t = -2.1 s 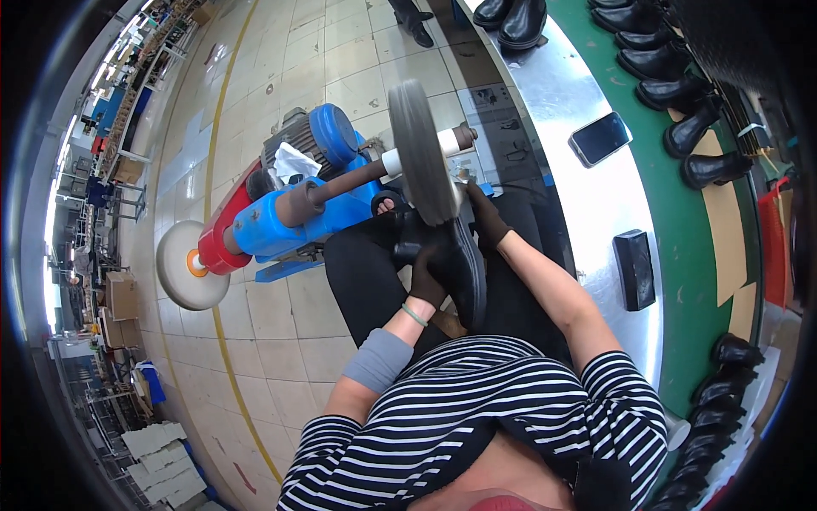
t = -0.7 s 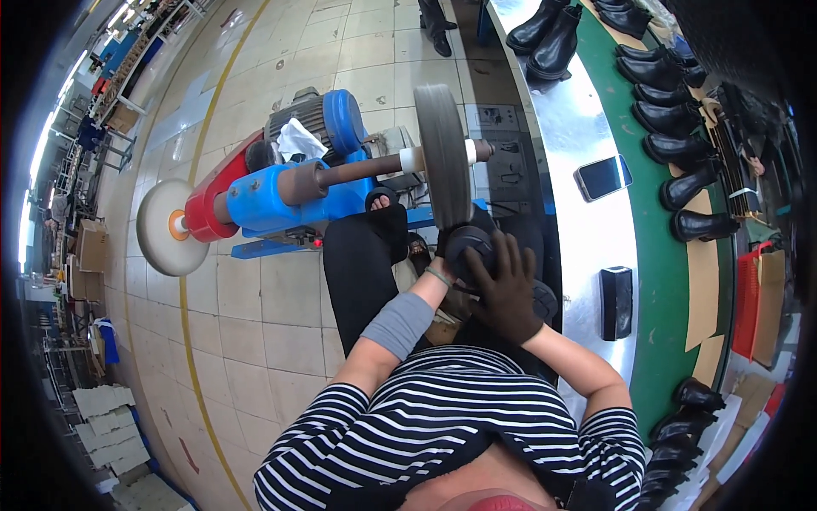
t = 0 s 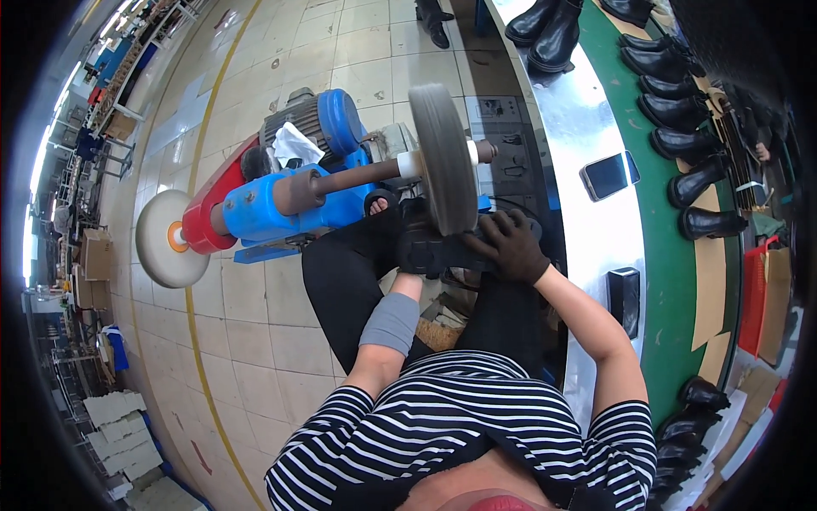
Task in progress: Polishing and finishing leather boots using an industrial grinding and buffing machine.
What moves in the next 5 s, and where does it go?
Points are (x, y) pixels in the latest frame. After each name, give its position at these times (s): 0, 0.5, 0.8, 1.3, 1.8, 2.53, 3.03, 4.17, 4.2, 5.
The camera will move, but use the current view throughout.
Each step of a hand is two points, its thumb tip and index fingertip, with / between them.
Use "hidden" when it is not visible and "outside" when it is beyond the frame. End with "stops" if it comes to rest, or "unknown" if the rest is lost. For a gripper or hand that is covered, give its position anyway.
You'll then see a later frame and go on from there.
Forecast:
black leather ankle boot: (462, 248) (487, 273) (538, 275) (560, 269) (576, 270) (590, 274) stops
left hand: (404, 211)/(432, 203) (437, 221)/(470, 220) (484, 249)/(504, 245) (513, 259)/(522, 239) (530, 249)/(537, 238) (545, 264)/(553, 247) (536, 268)/(553, 254) (523, 286)/(540, 271) stops
right hand: (486, 262)/(467, 236) (511, 314)/(526, 270) (555, 336)/(566, 276) (560, 334)/(577, 275) (570, 305)/(584, 269) (577, 250)/(601, 221) (579, 257)/(603, 224) (573, 273)/(618, 248) (574, 273)/(618, 248) (581, 271)/(617, 245)

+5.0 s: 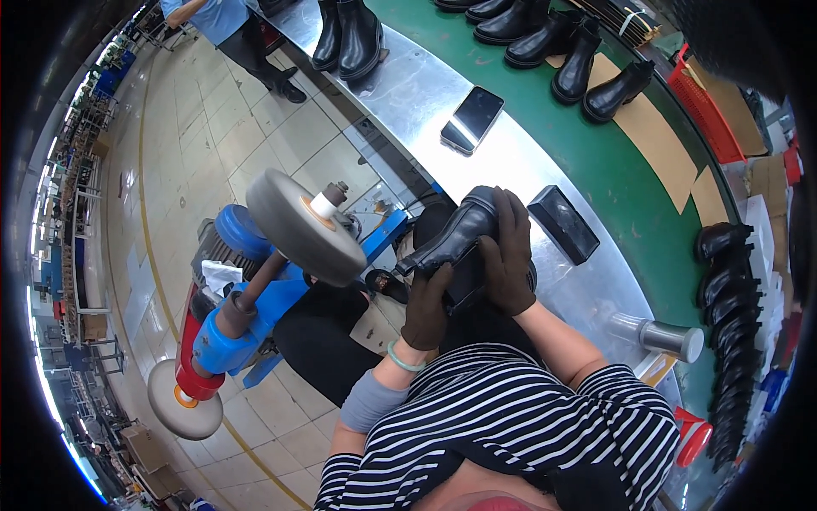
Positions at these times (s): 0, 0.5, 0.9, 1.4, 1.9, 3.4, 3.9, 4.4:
black leather ankle boot: (465, 245) (464, 246) (497, 187) (682, 154) stops
black leather ankle boot: (617, 92) (617, 92) (617, 92) (617, 92) (623, 96) (384, 308) (373, 296) (386, 293)
left hand: (448, 285)/(452, 265) (428, 276)/(431, 258) (415, 259)/(440, 212) (423, 281)/(426, 258) (420, 300)/(416, 282) (345, 262)/(358, 251) (333, 259)/(346, 248) (347, 263)/(360, 251)
right hand: (480, 241)/(503, 192) (504, 239)/(506, 193) (516, 262)/(503, 215) (651, 168)/(655, 165) (603, 102)/(604, 106) (353, 226)/(341, 249) (354, 219)/(341, 209) (386, 216)/(362, 210)

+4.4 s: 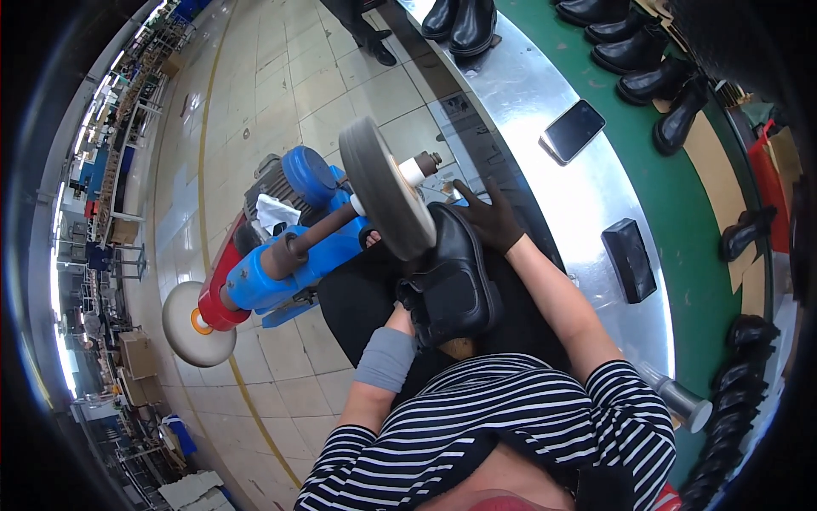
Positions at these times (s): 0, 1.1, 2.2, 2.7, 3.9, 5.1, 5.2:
black leather ankle boot: (451, 281) (438, 287) (470, 271) (426, 294) (448, 273) (437, 313) (436, 306)
left hand: (412, 239)/(428, 229) (407, 233)/(425, 226) (416, 227)/(438, 213) (393, 239)/(406, 225) (435, 251)/(455, 254) (426, 281)/(444, 275) (423, 281)/(440, 273)
right hand: (470, 204)/(444, 190) (439, 195)/(421, 198) (497, 313)/(492, 284) (486, 312)/(429, 264) (474, 241)/(468, 235) (451, 259)/(439, 240) (471, 236)/(463, 217)

